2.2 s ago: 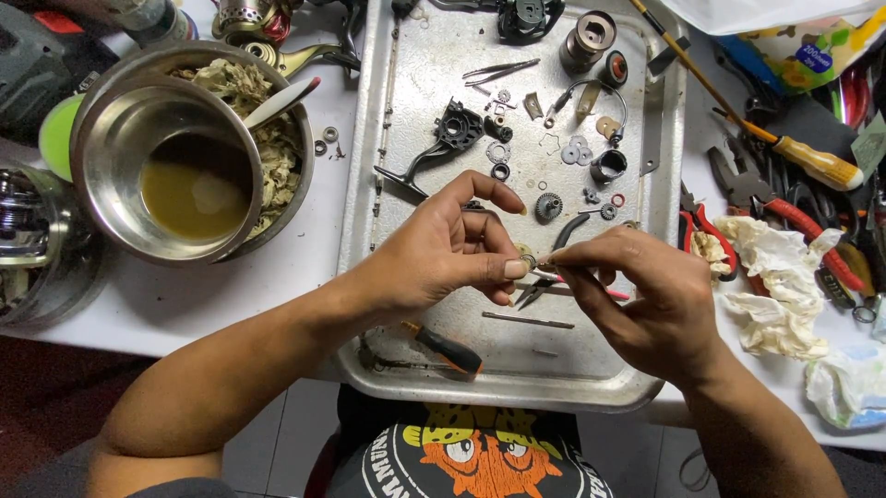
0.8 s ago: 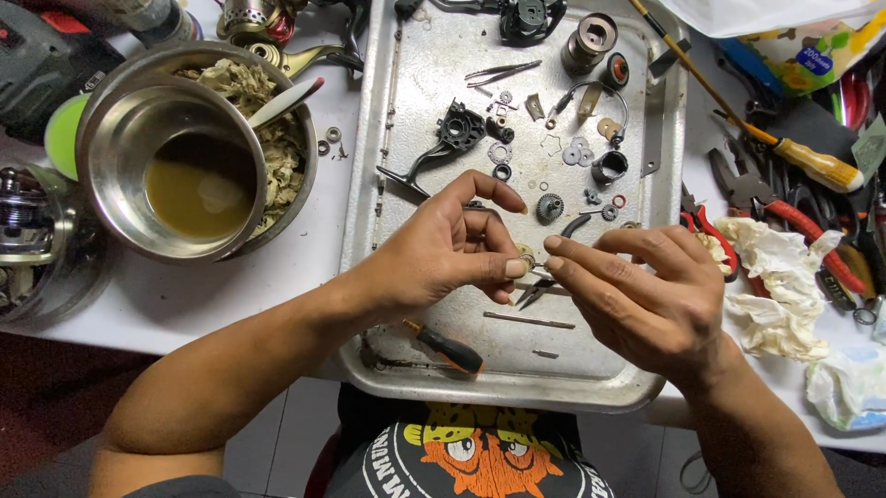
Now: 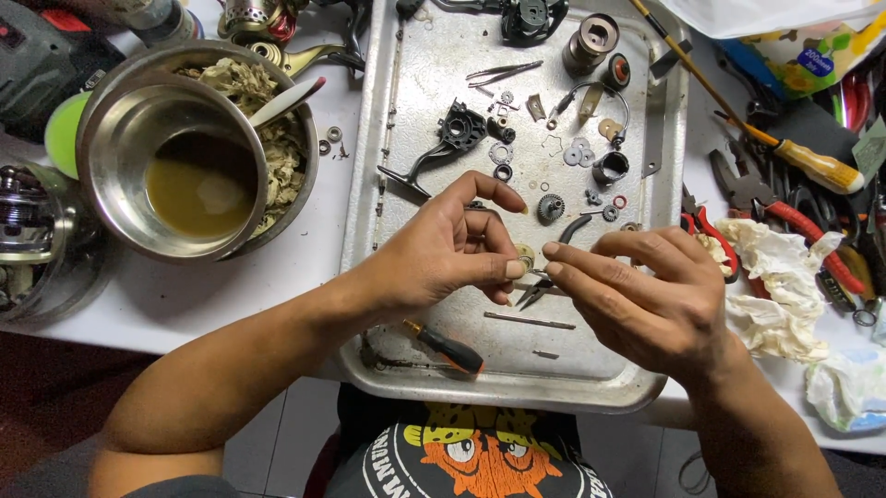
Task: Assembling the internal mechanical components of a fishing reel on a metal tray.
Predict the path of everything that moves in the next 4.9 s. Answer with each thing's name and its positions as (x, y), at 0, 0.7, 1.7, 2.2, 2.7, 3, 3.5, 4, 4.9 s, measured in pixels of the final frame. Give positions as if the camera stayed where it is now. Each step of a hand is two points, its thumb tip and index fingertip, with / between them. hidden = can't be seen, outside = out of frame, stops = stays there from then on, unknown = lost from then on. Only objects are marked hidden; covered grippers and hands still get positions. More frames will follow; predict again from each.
small metal ball bearing: (525, 264) (528, 265) (530, 272) (527, 276) (525, 270) (516, 248) (502, 241) (502, 248) (488, 227)
small thin metal blade tool: (543, 273) (544, 272) (551, 273) (543, 278) (550, 278) (537, 295) (526, 310) (532, 303) (540, 313)
left hand: (523, 272)/(522, 214) (525, 272)/(522, 213) (527, 281)/(525, 217) (522, 284)/(531, 219) (519, 277)/(527, 212) (510, 252)/(512, 191) (497, 244)/(501, 182) (496, 252)/(502, 189) (483, 241)/(485, 170)
right hand: (567, 281)/(551, 264) (568, 279)/(553, 265) (576, 267)/(564, 260) (561, 276)/(547, 269) (564, 286)/(559, 273) (555, 302)/(545, 289) (540, 313)/(532, 307) (546, 304)/(537, 298) (550, 321)/(541, 314)

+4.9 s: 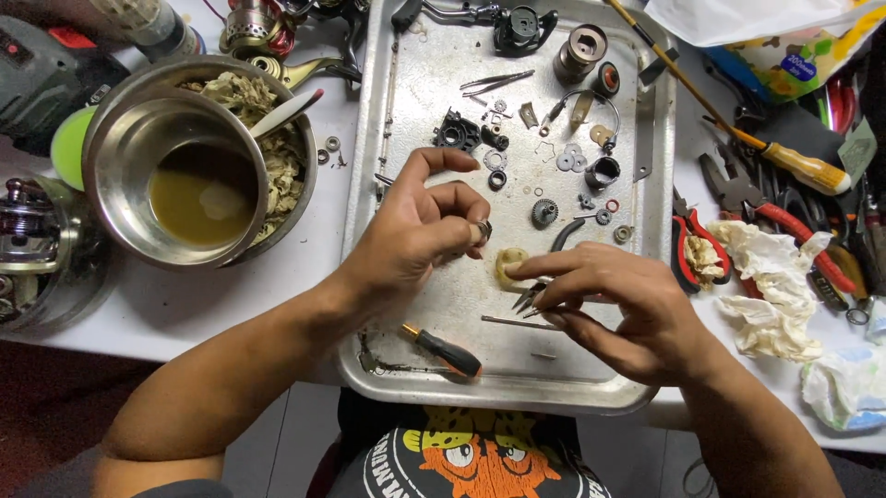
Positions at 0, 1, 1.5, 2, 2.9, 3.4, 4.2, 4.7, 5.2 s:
small metal ball bearing: (483, 230) (495, 249) (494, 250) (498, 254) (494, 249) (496, 253) (495, 246) (523, 263) (531, 264)
small thin metal blade tool: (534, 311) (525, 327) (531, 305) (524, 322) (528, 306) (524, 311) (570, 278) (541, 264) (546, 261)
left hand: (478, 243)/(480, 175) (486, 256)/(493, 188) (484, 253)/(489, 188) (491, 257)/(497, 192) (487, 251)/(491, 189) (490, 257)/(497, 192) (485, 253)/(489, 183) (516, 272)/(510, 196) (523, 274)/(512, 194)
right hand: (544, 319)/(535, 313) (541, 330)/(528, 323) (546, 303)/(536, 302) (541, 320)/(529, 318) (552, 304)/(538, 304) (543, 313)/(534, 306) (574, 282)/(572, 268) (556, 261)/(547, 252) (559, 258)/(552, 258)

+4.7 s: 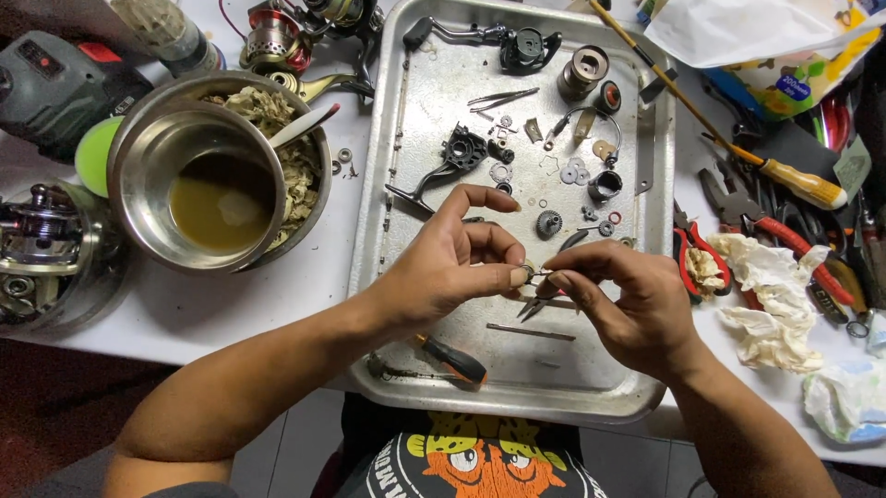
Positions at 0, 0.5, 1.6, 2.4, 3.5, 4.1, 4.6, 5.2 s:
right hand: (558, 270)/(550, 261) (562, 266)/(554, 267) (568, 270)/(561, 284) (569, 271)/(563, 268) (566, 271)/(564, 273) (569, 268)/(566, 269) stops

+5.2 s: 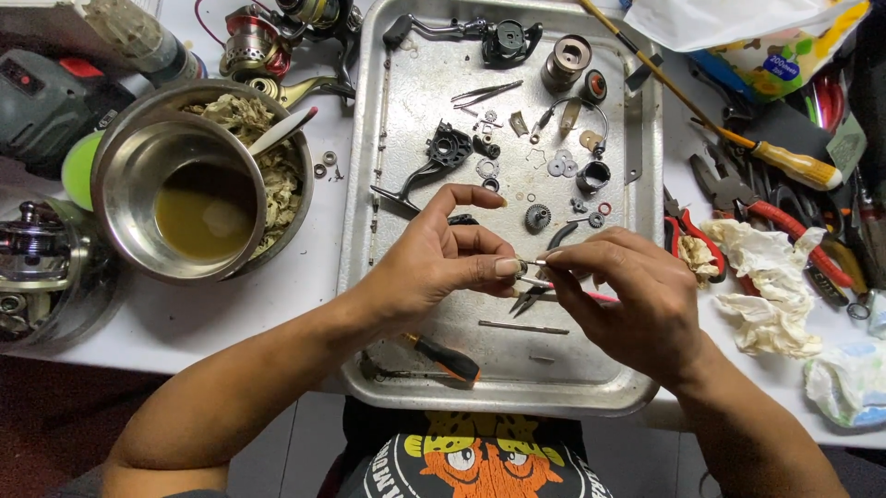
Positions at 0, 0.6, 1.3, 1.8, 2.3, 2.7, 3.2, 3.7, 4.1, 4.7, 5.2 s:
small metal ball bearing: (521, 266) (520, 264) (517, 261) (520, 265) (522, 274) (526, 276) (507, 243) (509, 253) stops
small thin metal blade tool: (536, 263) (536, 264) (535, 268) (539, 264) (526, 284) (525, 285) (545, 245) (525, 257) stops
left hand: (511, 266)/(498, 202) (512, 267)/(499, 202) (507, 258)/(492, 201) (509, 263)/(496, 203) (512, 267)/(505, 205) (515, 279)/(508, 207) (497, 251)/(478, 176) (497, 259)/(480, 188) (503, 272)/(490, 202) stops
right hand: (552, 259)/(548, 260) (548, 264)/(542, 276) (551, 278)/(547, 278) (551, 266)/(549, 260) (523, 279)/(529, 282) (524, 278)/(528, 281) (549, 249)/(556, 244) (533, 260)/(539, 254) (529, 265)/(535, 261) (524, 267)/(525, 261) (539, 262)/(542, 256)

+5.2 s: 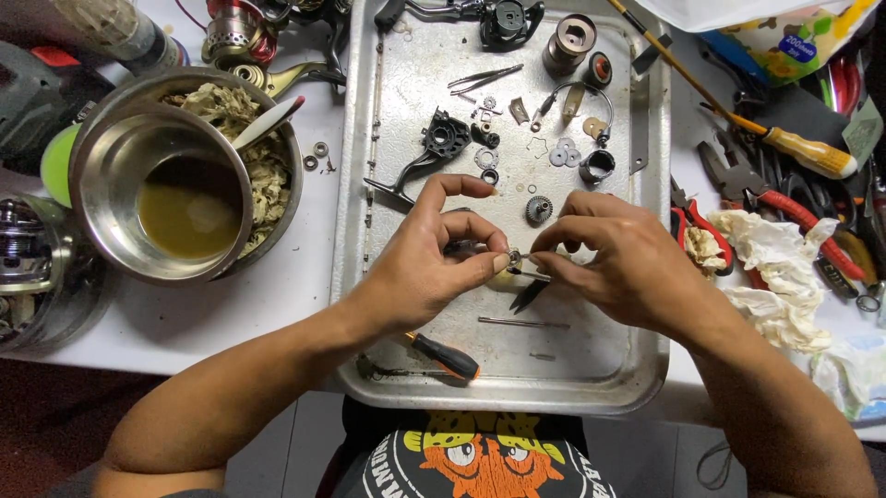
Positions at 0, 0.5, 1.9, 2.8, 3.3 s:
small thin metal blade tool: (527, 256) (544, 263) (543, 272) (545, 267) (538, 262)
right hand: (541, 258)/(543, 253) (561, 261)/(564, 270) (554, 274)/(560, 271) (556, 270)/(561, 264) (551, 269)/(557, 252)

